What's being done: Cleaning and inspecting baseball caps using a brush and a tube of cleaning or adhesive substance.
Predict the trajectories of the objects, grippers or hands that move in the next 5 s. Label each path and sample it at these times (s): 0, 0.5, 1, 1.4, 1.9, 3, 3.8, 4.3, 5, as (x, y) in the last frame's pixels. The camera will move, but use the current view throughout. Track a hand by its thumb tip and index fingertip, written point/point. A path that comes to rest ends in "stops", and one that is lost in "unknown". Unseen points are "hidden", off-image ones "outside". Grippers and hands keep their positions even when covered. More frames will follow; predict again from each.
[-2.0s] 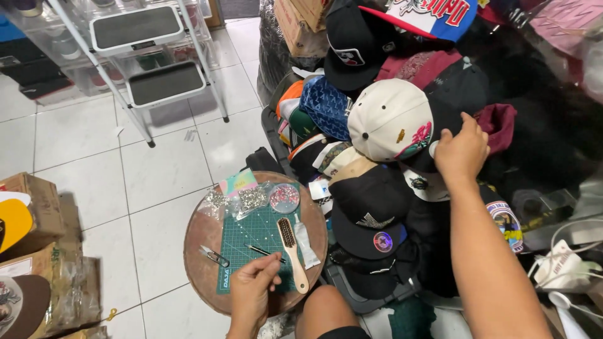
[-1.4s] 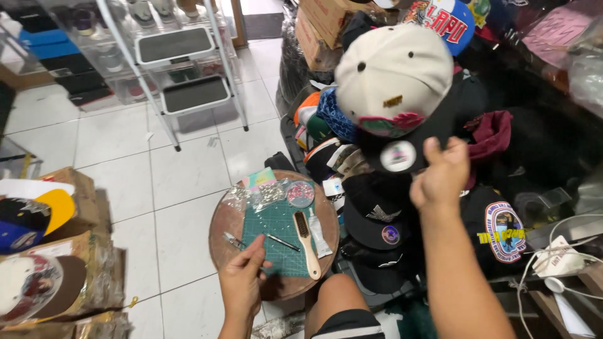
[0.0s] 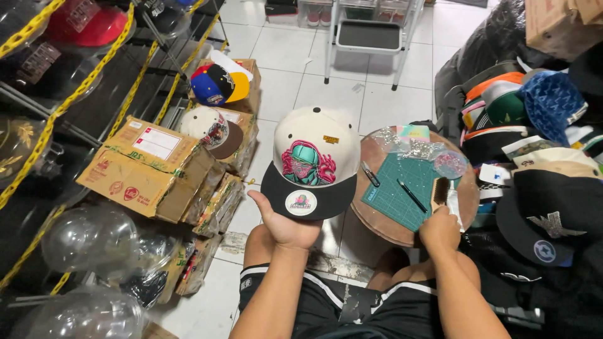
cream baseball cap with black brim and pink-teal embroidery: (313, 162) (312, 168) (327, 175) (347, 158) (314, 177) (312, 177) (312, 181) (297, 185) (310, 195)
wooden-handled brush: (440, 198) (466, 182) (341, 251) (315, 166) (385, 130) (343, 214) (351, 205) (349, 207) (309, 264)
left hand: (246, 188)/(286, 160) (242, 189)/(287, 159) (264, 199)/(308, 171) (288, 214)/(332, 186) (271, 207)/(301, 176) (240, 197)/(276, 165) (228, 204)/(275, 168) (263, 191)/(303, 167) (273, 175)/(295, 159)
right hand: (427, 220)/(440, 215) (454, 210)/(473, 189) (357, 249)/(357, 238) (324, 188)/(336, 184) (396, 149)/(393, 142) (356, 222)/(353, 212) (366, 215)/(362, 210) (362, 215)/(363, 204) (337, 244)/(333, 246)

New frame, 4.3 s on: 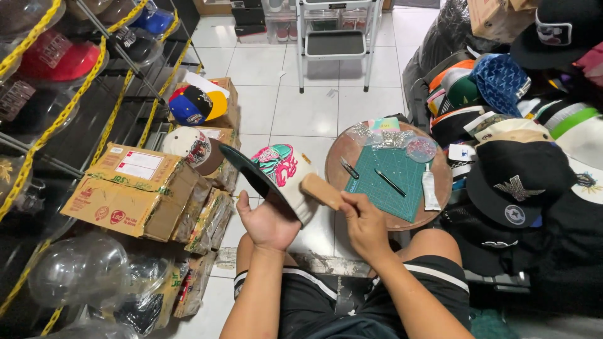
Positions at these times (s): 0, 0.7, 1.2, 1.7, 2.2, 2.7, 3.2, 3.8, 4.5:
cream baseball cap with black brim and pink-teal embroidery: (275, 179) (290, 188) (301, 198) (295, 185) (286, 199) (293, 194) (289, 188) (292, 175) (321, 164)
wooden-handled brush: (329, 196) (296, 253) (330, 179) (309, 230) (314, 198) (294, 251) (294, 247) (364, 213) (390, 201)
left hand: (245, 190)/(282, 165) (254, 176)/(273, 159) (265, 186)/(282, 186) (250, 179)/(287, 167) (258, 189)/(292, 175) (255, 180)/(289, 168) (250, 178)/(274, 160) (226, 165)/(271, 138) (279, 198)/(301, 187)
right hand: (343, 203)/(343, 193) (321, 232)/(319, 235) (345, 188)/(344, 187) (334, 225)/(330, 224) (330, 209)/(331, 208) (321, 239)/(321, 236) (316, 235)/(319, 236) (342, 223)/(355, 214) (364, 201)/(371, 203)

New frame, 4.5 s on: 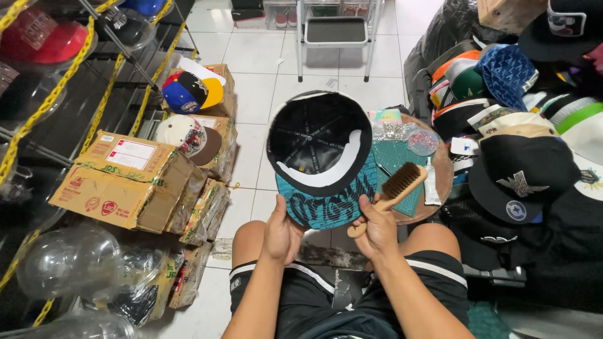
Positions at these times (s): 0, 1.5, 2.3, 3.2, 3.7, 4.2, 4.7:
cream baseball cap with black brim and pink-teal embroidery: (322, 156) (321, 145) (323, 145) (303, 176) (298, 166) stops
wooden-handled brush: (392, 195) (399, 187) (412, 179) (339, 175) (386, 184) (388, 155) (382, 141)
left hand: (278, 192)/(301, 180) (301, 198)/(294, 179) (305, 202)/(279, 176) (263, 177)/(292, 155) (238, 188)/(267, 163) (232, 190)/(262, 164) (237, 193)/(264, 166)
right hand: (365, 195)/(372, 197) (368, 189)/(377, 188) (375, 181)/(385, 182) (353, 186)/(358, 177) (392, 192)/(394, 185) (394, 168)/(399, 160) (394, 155)/(393, 148)

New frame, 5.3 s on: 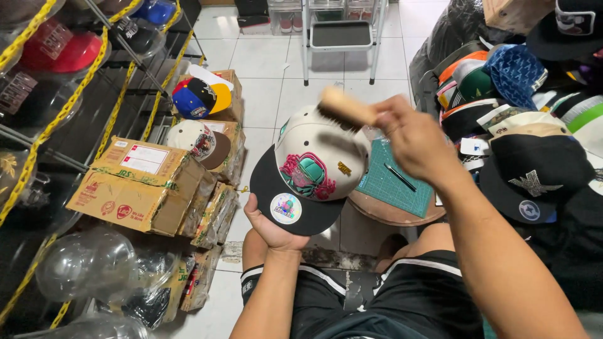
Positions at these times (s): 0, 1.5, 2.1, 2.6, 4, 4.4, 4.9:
cream baseball cap with black brim and pink-teal embroidery: (311, 168) (305, 157) (300, 154) (305, 135) (295, 158) (305, 154) (310, 150)
wooden-handled brush: (354, 111) (357, 193) (381, 138) (288, 217) (367, 121) (373, 136) (392, 132)
left hand: (250, 192)/(275, 167) (242, 186)/(266, 160) (237, 180)/(269, 145) (252, 184)/(277, 170) (237, 187)/(266, 157) (247, 187)/(279, 157) (246, 188)/(278, 162)
right hand: (377, 114)/(375, 115) (376, 188)/(376, 184) (398, 152)/(400, 144) (313, 224)/(305, 218) (384, 133)/(379, 123) (384, 152)/(390, 137) (402, 148)/(401, 143)

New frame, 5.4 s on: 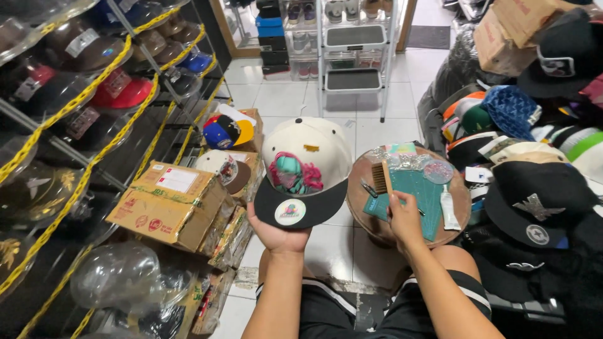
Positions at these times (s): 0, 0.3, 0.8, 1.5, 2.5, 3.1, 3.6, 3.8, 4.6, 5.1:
cream baseball cap with black brim and pink-teal embroidery: (303, 171) (286, 162) (235, 114) (162, 79) (203, 137) (218, 157) (213, 166) (213, 169) (218, 165) (247, 167)
wooden-handled brush: (384, 184) (380, 196) (372, 226) (374, 233) (373, 235) (367, 235) stops
left hand: (248, 203)/(275, 176) (245, 189)/(262, 161) (198, 152)/(210, 126) (125, 122)/(136, 98) (194, 183)/(193, 149) (258, 190)/(220, 169) (286, 185)/(239, 172) (295, 185)/(256, 175) (296, 188)/(252, 173) (295, 206)/(278, 169)
right hand: (393, 196)/(393, 195) (386, 212)/(392, 205) (377, 239)/(380, 232) (378, 245)/(382, 240) (378, 247)/(381, 242) (375, 249)/(377, 243) stops

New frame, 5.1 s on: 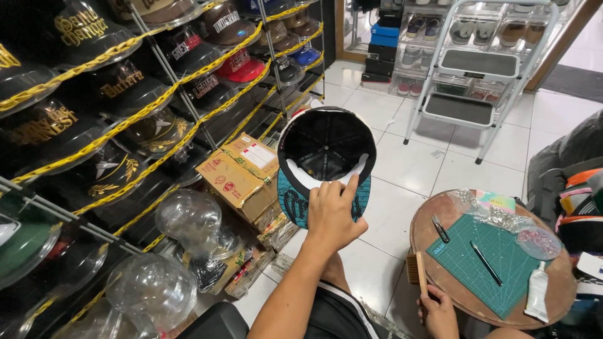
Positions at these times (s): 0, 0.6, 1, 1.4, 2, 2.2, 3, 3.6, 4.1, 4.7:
cream baseball cap with black brim and pink-teal embroidery: (326, 164) (328, 174) (324, 177) (348, 172) (334, 149) (312, 140) (316, 147) (321, 148) (334, 167) (350, 183)
wooden-handled brush: (419, 276) (419, 276) (417, 277) (417, 276) (417, 276) (416, 277) (415, 277) (414, 278) (465, 266) (542, 265)
left hand: (359, 217)/(355, 176) (370, 220)/(358, 179) (374, 217)/(354, 177) (326, 187)/(320, 160) (290, 180)/(299, 162) (275, 173)/(282, 152) (272, 184)/(282, 158) (270, 186)/(281, 161) (284, 192)/(301, 172) (306, 201)/(323, 187)
right hand: (424, 294)/(428, 289) (424, 296)/(427, 290) (422, 296)/(425, 290) (422, 295)/(425, 290) (422, 296)/(424, 291) (421, 294)/(424, 291) (420, 295)/(423, 291) (420, 297)/(423, 291) (453, 288)/(459, 286) (533, 296)/(553, 280)

